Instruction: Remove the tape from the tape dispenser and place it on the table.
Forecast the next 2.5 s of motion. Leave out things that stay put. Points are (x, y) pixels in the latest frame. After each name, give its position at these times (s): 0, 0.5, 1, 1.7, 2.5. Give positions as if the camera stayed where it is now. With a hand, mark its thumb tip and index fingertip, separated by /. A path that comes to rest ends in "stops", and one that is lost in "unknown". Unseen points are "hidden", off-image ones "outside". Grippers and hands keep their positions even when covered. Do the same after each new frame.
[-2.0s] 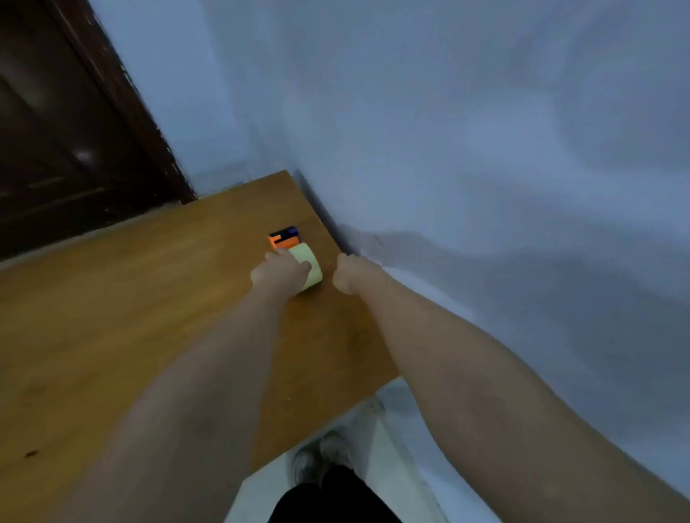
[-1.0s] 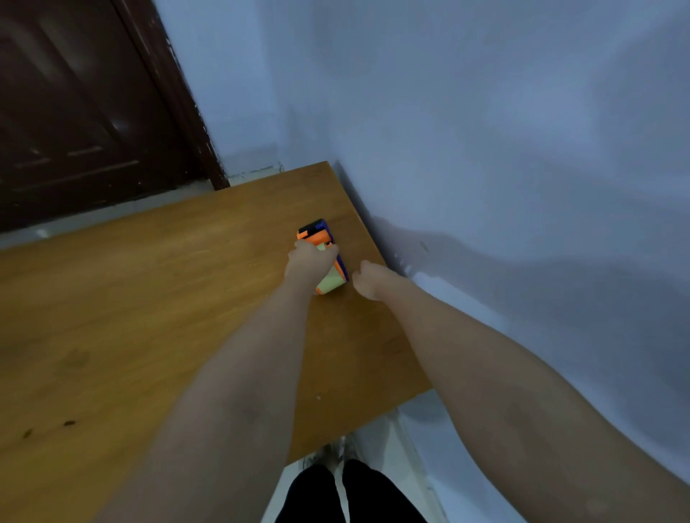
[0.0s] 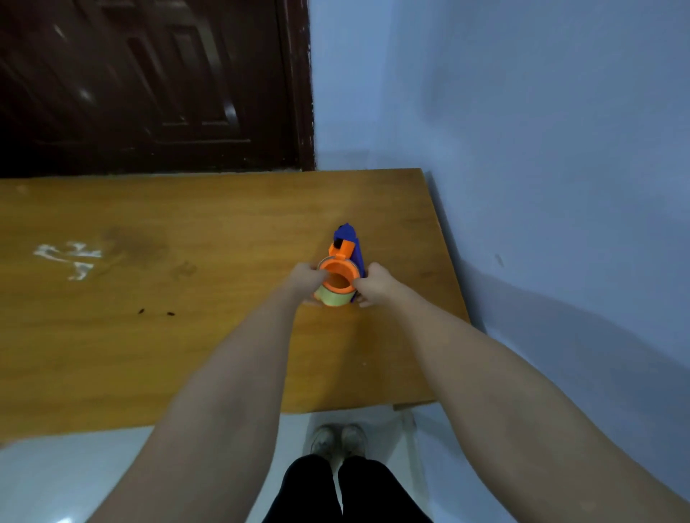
orange and blue tape dispenser: (343, 260) (294, 296) (235, 361) (222, 369) (233, 355)
thin pale yellow tape roll: (337, 286) (294, 324) (231, 391) (218, 400) (227, 390)
left hand: (326, 277)/(324, 275) (280, 319)/(278, 312) (215, 389)/(219, 374) (198, 401)/(202, 385) (206, 389)/(206, 371)
right hand: (354, 283)/(359, 277) (309, 319)/(315, 310) (248, 388)/(258, 377) (238, 398)/(250, 377) (273, 367)/(285, 355)

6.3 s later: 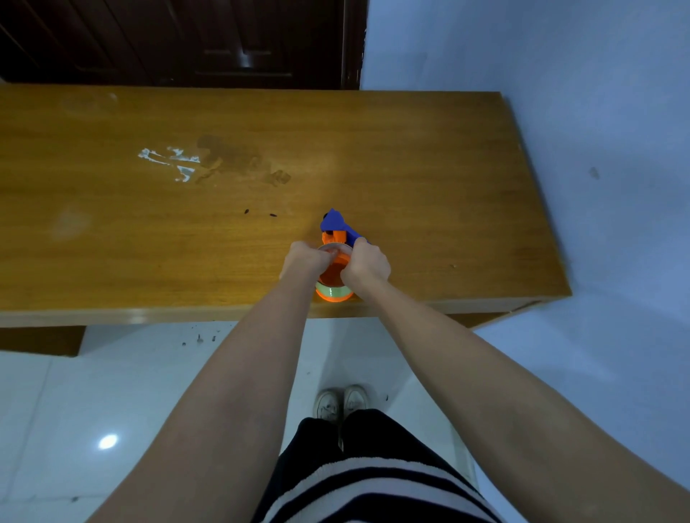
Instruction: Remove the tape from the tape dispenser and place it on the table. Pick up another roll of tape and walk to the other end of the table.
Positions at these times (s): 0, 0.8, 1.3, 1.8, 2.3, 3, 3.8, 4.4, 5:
orange and blue tape dispenser: (336, 239) (336, 239) (336, 239) (336, 239) (336, 239) (336, 239) (337, 254) (338, 254) (367, 233)
thin pale yellow tape roll: (334, 275) (339, 269) (332, 258) (260, 260) (238, 274) stops
right hand: (349, 260)/(358, 247) (355, 265)/(357, 256) (349, 248)/(352, 243) (277, 254)/(279, 250) (255, 270)/(253, 260) (246, 250)/(259, 254) (356, 249)/(373, 245) (349, 271)/(358, 267) (377, 253)/(385, 251)

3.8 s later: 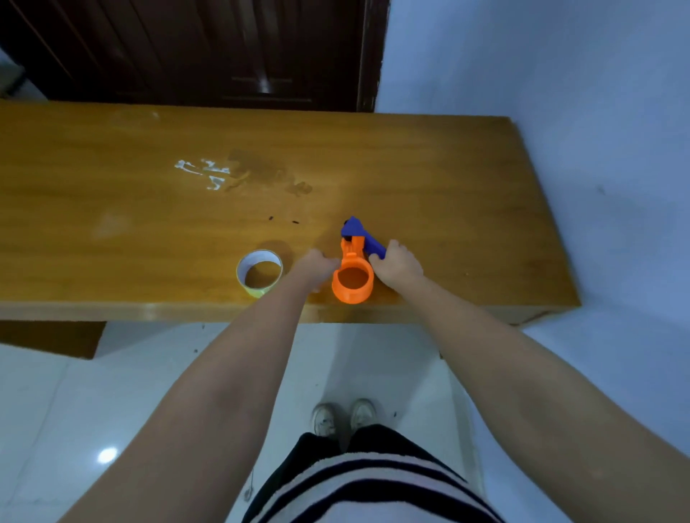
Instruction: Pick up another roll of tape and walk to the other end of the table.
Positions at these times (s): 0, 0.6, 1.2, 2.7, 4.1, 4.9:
orange and blue tape dispenser: (356, 258) (357, 258) (385, 238) (432, 224) (428, 206) (428, 206)
thin pale yellow tape roll: (260, 274) (260, 274) (260, 274) (260, 274) (263, 274) (167, 259)
left hand: (339, 261)/(328, 265) (344, 277)/(334, 274) (369, 255)/(360, 248) (392, 197)/(382, 204) (247, 276)/(243, 286) (146, 275)/(147, 276)
right hand: (374, 253)/(389, 251) (367, 274)/(375, 271) (394, 258)/(401, 256) (420, 186)/(432, 172) (273, 263)/(279, 252) (183, 256)/(181, 246)

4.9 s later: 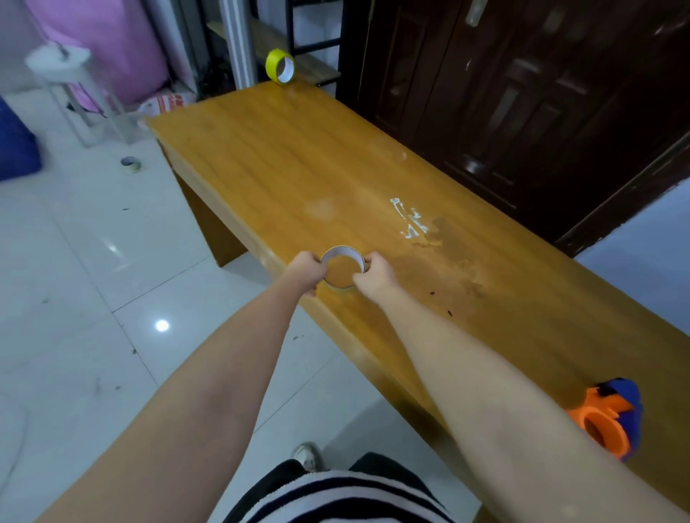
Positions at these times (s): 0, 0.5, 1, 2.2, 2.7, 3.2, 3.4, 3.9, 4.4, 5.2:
thin pale yellow tape roll: (343, 267) (256, 230) (193, 185) (109, 83) (165, 29) (221, 34) (238, 43) (262, 47) (294, 69) (315, 100)
left hand: (323, 268)/(322, 269) (234, 237)/(231, 233) (178, 186)/(176, 189) (81, 59)/(88, 77) (141, 1)/(147, 20) (204, 9)/(204, 23) (223, 19)/(221, 31) (248, 24)/(243, 30) (281, 44)/(284, 56) (303, 83)/(306, 91)
right hand: (356, 276)/(359, 266) (272, 235)/(270, 221) (212, 181)/(204, 169) (107, 67)/(117, 68) (168, 15)/(175, 20) (226, 22)/(232, 30) (243, 30)/(250, 37) (263, 38)/(271, 49) (290, 61)/(303, 69) (315, 92)/(318, 98)

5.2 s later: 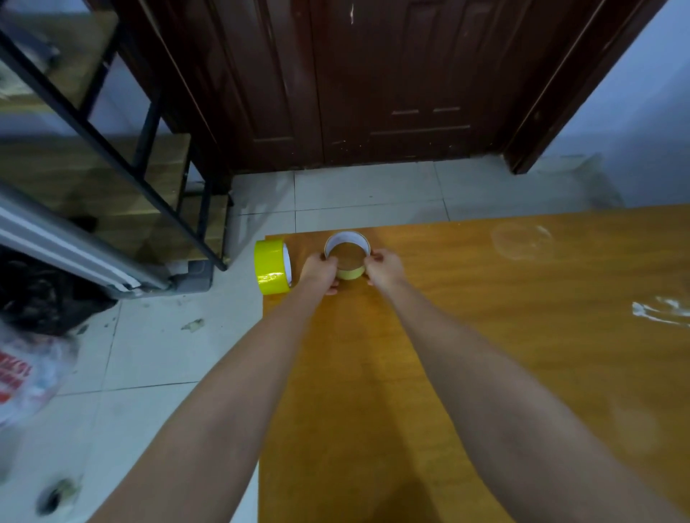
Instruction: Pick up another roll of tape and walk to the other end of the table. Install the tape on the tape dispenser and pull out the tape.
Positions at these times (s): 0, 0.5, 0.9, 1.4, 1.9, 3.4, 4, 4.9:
bright yellow tape roll: (273, 266) (273, 266) (273, 266) (272, 262) (277, 266) (282, 254) (296, 331) outside
left hand: (333, 259)/(329, 258) (334, 277)/(332, 288) (297, 311)/(297, 314) (245, 273)/(243, 281) (266, 255)/(269, 258) (276, 222)/(272, 223) (305, 295)/(298, 292) (391, 515)/outside
right hand: (368, 258)/(365, 255) (367, 249)/(370, 242) (306, 251)/(308, 248) (250, 258)/(285, 248) (260, 263)/(281, 257) (268, 256)/(289, 246) (315, 315)/(287, 319) outside

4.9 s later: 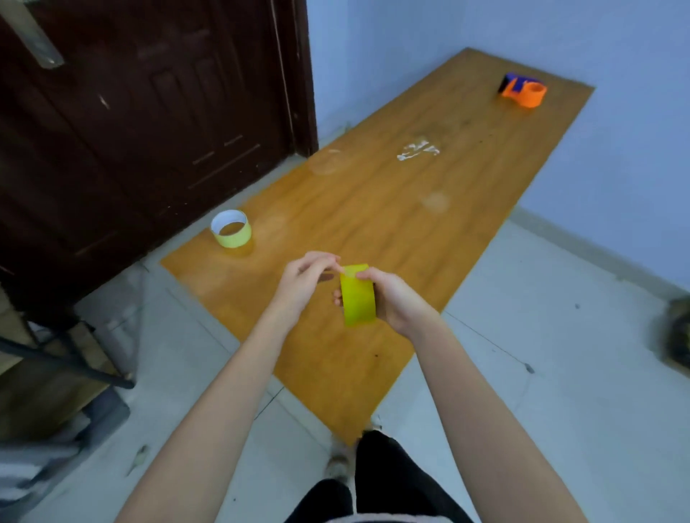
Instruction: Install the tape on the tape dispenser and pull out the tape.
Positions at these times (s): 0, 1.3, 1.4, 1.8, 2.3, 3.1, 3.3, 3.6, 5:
bright yellow tape roll: (357, 294) (591, 302) (602, 301) (628, 260) (653, 182) (679, 121) (677, 117) (666, 107) (588, 41)
left hand: (338, 259)/(342, 270) (588, 288)/(578, 285) (599, 287)/(587, 281) (620, 246)/(625, 252) (651, 178)/(647, 178) (678, 115)/(671, 117) (676, 112)/(677, 110) (665, 102)/(661, 101) (581, 33)/(581, 38)
right hand: (352, 276)/(336, 279) (602, 297)/(585, 298) (615, 295)/(597, 296) (636, 252)/(630, 252) (662, 176)/(657, 174) (685, 113)/(673, 121) (680, 110)/(666, 121) (669, 101)/(662, 106) (582, 32)/(582, 41)

